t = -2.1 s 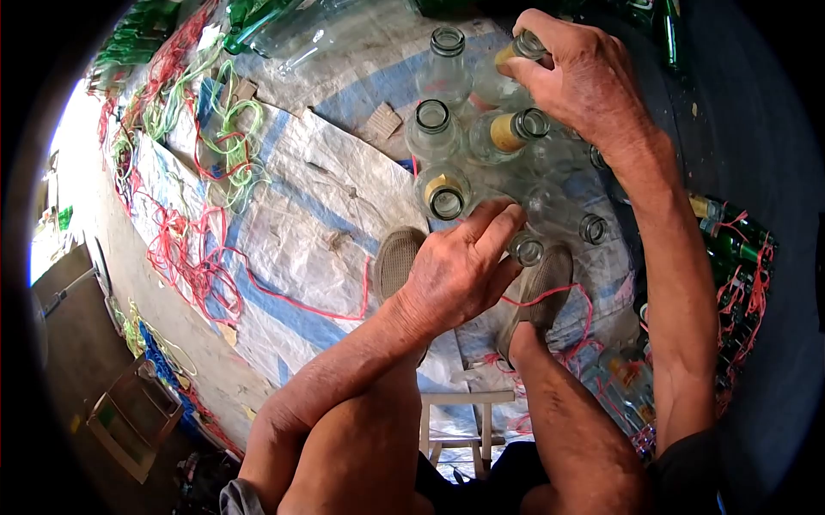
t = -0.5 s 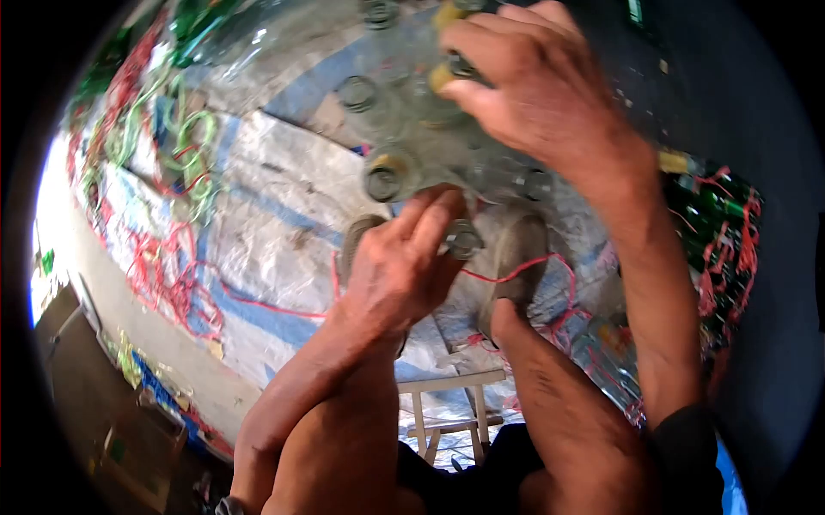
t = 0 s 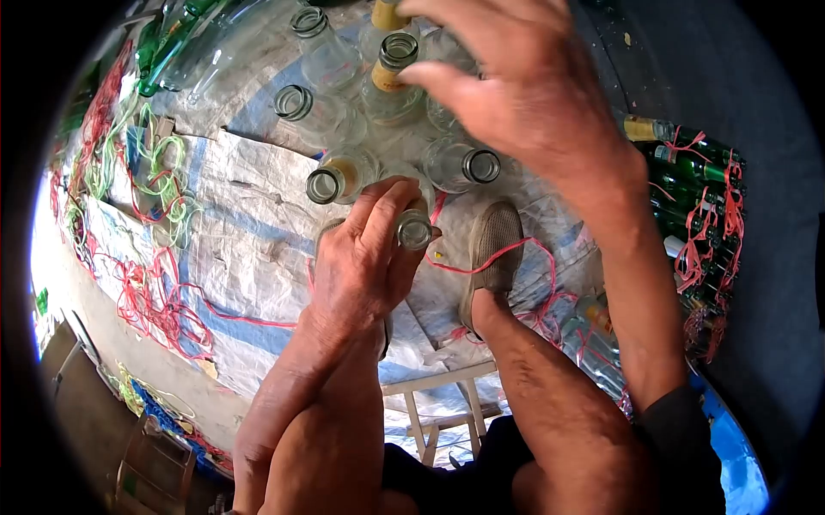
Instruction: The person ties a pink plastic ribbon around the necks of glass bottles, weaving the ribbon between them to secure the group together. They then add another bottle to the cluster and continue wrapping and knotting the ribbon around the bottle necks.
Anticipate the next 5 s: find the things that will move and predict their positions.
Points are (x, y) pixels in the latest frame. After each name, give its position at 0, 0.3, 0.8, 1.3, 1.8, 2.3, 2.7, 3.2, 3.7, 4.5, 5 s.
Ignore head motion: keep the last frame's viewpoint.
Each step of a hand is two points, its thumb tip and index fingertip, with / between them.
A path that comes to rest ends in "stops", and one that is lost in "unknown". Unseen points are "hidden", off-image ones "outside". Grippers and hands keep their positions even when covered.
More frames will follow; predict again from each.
clear glass bottle with yellow label: (635, 129) (635, 129) (599, 130) (683, 137) (619, 146) (467, 137) (430, 139) (399, 139) (386, 138) (385, 138) (401, 140)
right hand: (425, 57)/(426, 14) (651, 93)/(677, 83) (643, 121)/(656, 128) (785, 194)/(785, 188) unknown

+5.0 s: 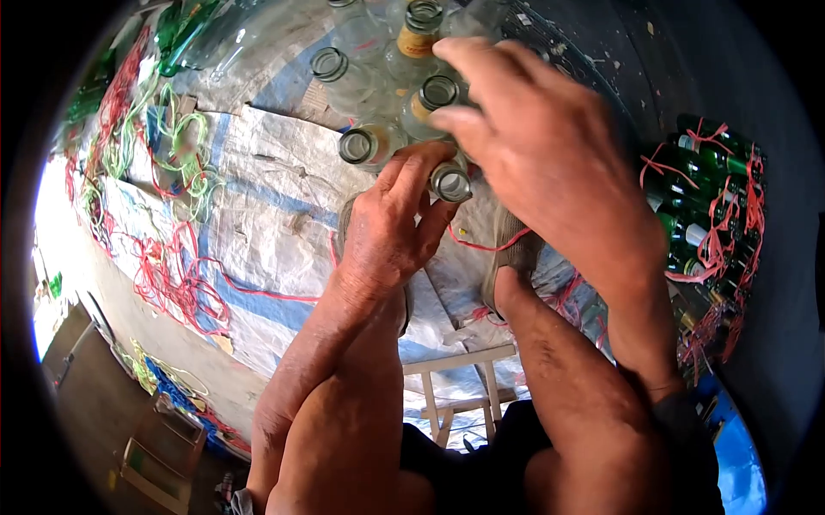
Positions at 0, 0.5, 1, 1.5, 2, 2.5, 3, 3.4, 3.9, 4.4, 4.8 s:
pink plastic ribbon: (500, 246) (500, 246) (514, 203) (553, 197) (578, 209) (617, 206) (552, 188) (514, 180) (528, 156) (552, 146) (581, 179)
left hand: (448, 200)/(447, 150) (441, 201)/(438, 149) (420, 212)/(413, 179) (468, 252)/(482, 201) (500, 253)/(492, 158) (517, 246)/(485, 144) (519, 184)/(488, 115) (504, 166)/(497, 118) (504, 171)/(495, 123) (506, 162)/(500, 123) (505, 162)/(502, 127)
right hand: (455, 106)/(455, 60) (458, 237)/(469, 216) (488, 225)/(497, 230) (530, 209)/(546, 218) (553, 213)/(568, 219) (559, 202)/(580, 206) (535, 164)/(566, 168) (527, 149)/(551, 144) (516, 120)/(547, 120) (550, 117)/(565, 131) (553, 159)/(557, 157)

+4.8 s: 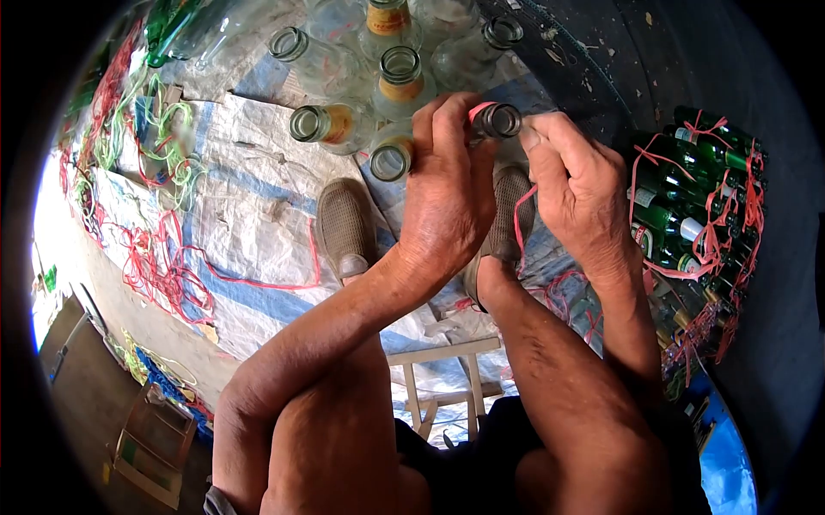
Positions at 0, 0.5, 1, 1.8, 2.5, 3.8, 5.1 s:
pink plastic ribbon: (518, 129) (517, 145) (504, 154) (529, 237) (536, 225) (387, 54) (281, 106)
left hand: (479, 142)/(475, 105) (474, 174)/(471, 98) (487, 224)/(536, 184) (468, 236)/(491, 224) (459, 220)/(474, 211) (366, 233)/(384, 216) (291, 156)/(323, 156)
right hand: (527, 137)/(533, 135) (520, 165)/(527, 161) (514, 206)/(511, 192) (595, 243)/(604, 244) (657, 254)/(654, 264) outside outside

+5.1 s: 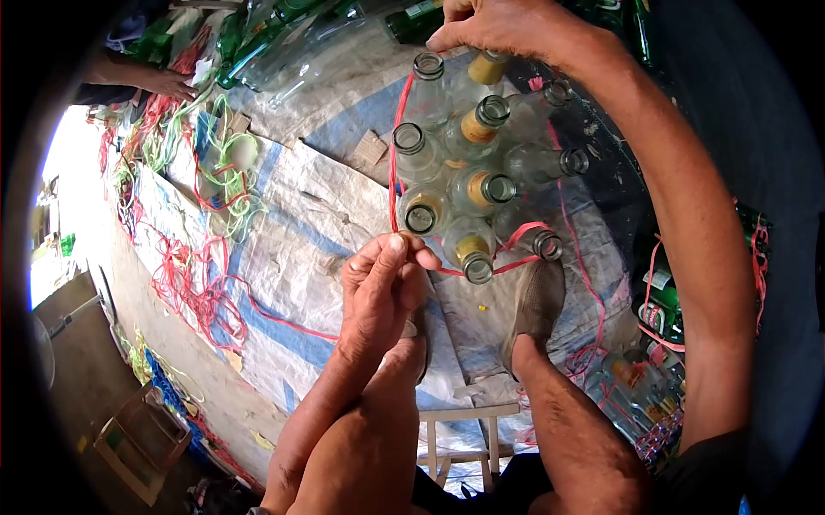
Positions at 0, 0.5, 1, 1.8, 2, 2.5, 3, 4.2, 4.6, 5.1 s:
pink plastic ribbon: (393, 193) (395, 181) (400, 184) (402, 184) (400, 181) (530, 255) (515, 255) (526, 256) (519, 257) (517, 257)
left hand: (394, 238)/(419, 243) (398, 231)/(424, 242) (409, 236)/(429, 241) (474, 301)/(478, 297) (495, 325)/(505, 269) (518, 303)/(522, 244) (528, 251)/(522, 207) (532, 246)/(525, 217) (525, 245)/(527, 212) (525, 246)/(527, 213)
right hand: (438, 45)/(469, 34) (490, 39)/(509, 53) (560, 77)/(559, 99) (586, 156)/(579, 172) (586, 169)/(576, 182) (578, 179)/(575, 188) (571, 190)/(570, 197) (574, 234)/(571, 231) (575, 249)/(573, 242) (576, 248)/(572, 253)

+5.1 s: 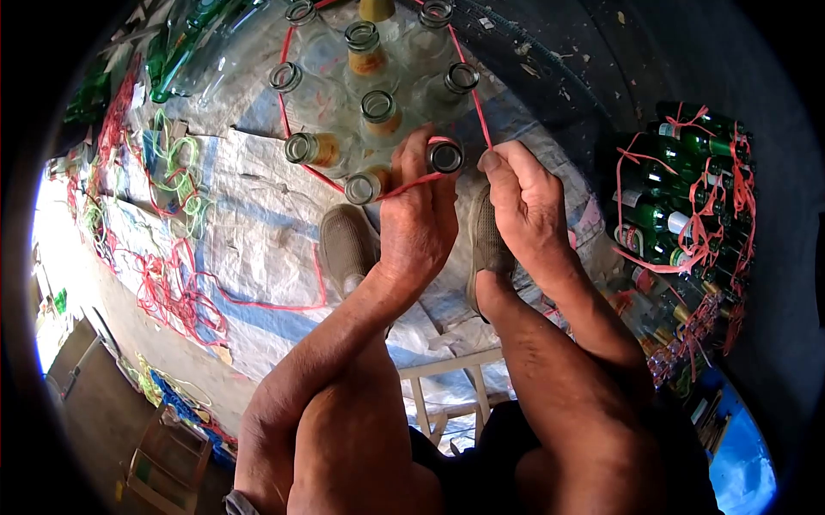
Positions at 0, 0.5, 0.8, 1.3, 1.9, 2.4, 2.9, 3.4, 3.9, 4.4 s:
pink plastic ribbon: (423, 180) (423, 180) (421, 181) (422, 181) (419, 188) (379, 197) (424, 184) (440, 179) (445, 178) (451, 180)
left hand: (439, 169)/(430, 134) (439, 169)/(433, 135) (438, 173)/(428, 134) (444, 175)/(421, 134) (450, 185)/(423, 135) (441, 197)/(442, 190) (442, 178)/(424, 139) (437, 176)/(429, 142) (440, 187)/(418, 129) (435, 235)/(417, 180)
right hand: (489, 157)/(490, 165) (469, 175)/(471, 176) (461, 189)/(468, 189) (457, 201)/(466, 197) (443, 231)/(439, 232) (405, 171)/(402, 165) (411, 132)/(436, 117) (461, 140)/(482, 151) (467, 187)/(466, 182) (467, 200)/(462, 198)

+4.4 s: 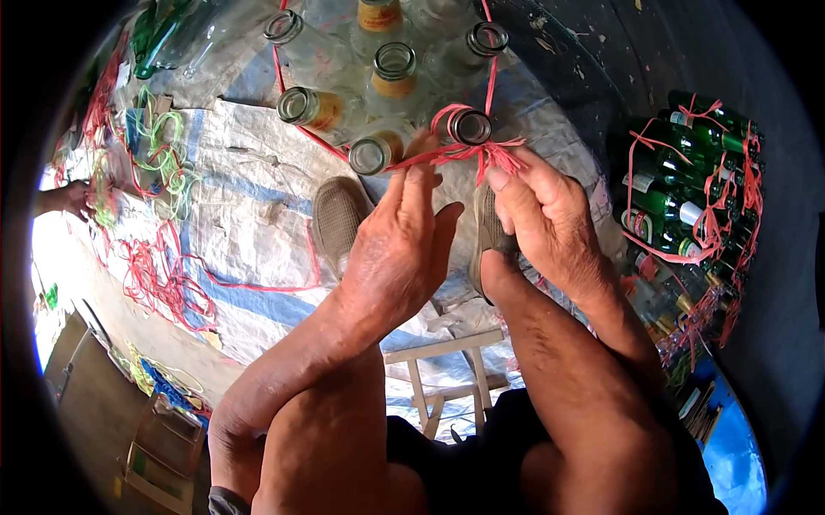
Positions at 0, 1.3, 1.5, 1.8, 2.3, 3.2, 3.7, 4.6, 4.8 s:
pink plastic ribbon: (474, 151) (446, 154) (422, 159) (412, 161) (405, 165) (411, 151) (426, 142) stops
left hand: (452, 213)/(434, 148) (425, 184)/(426, 192) (413, 178)/(409, 198) (401, 174)/(400, 179) (400, 172)/(401, 171) (411, 162)/(447, 193) (422, 158)/(457, 187) (429, 162)/(460, 191) (429, 163)/(460, 189)
right hand: (494, 174)/(486, 172) (514, 236)/(498, 218) (491, 154)/(449, 140) (442, 143)/(440, 136) (428, 131)/(418, 125) (408, 100)/(407, 84) (446, 79)/(449, 47) (455, 77)/(429, 25) (449, 78)/(409, 37)

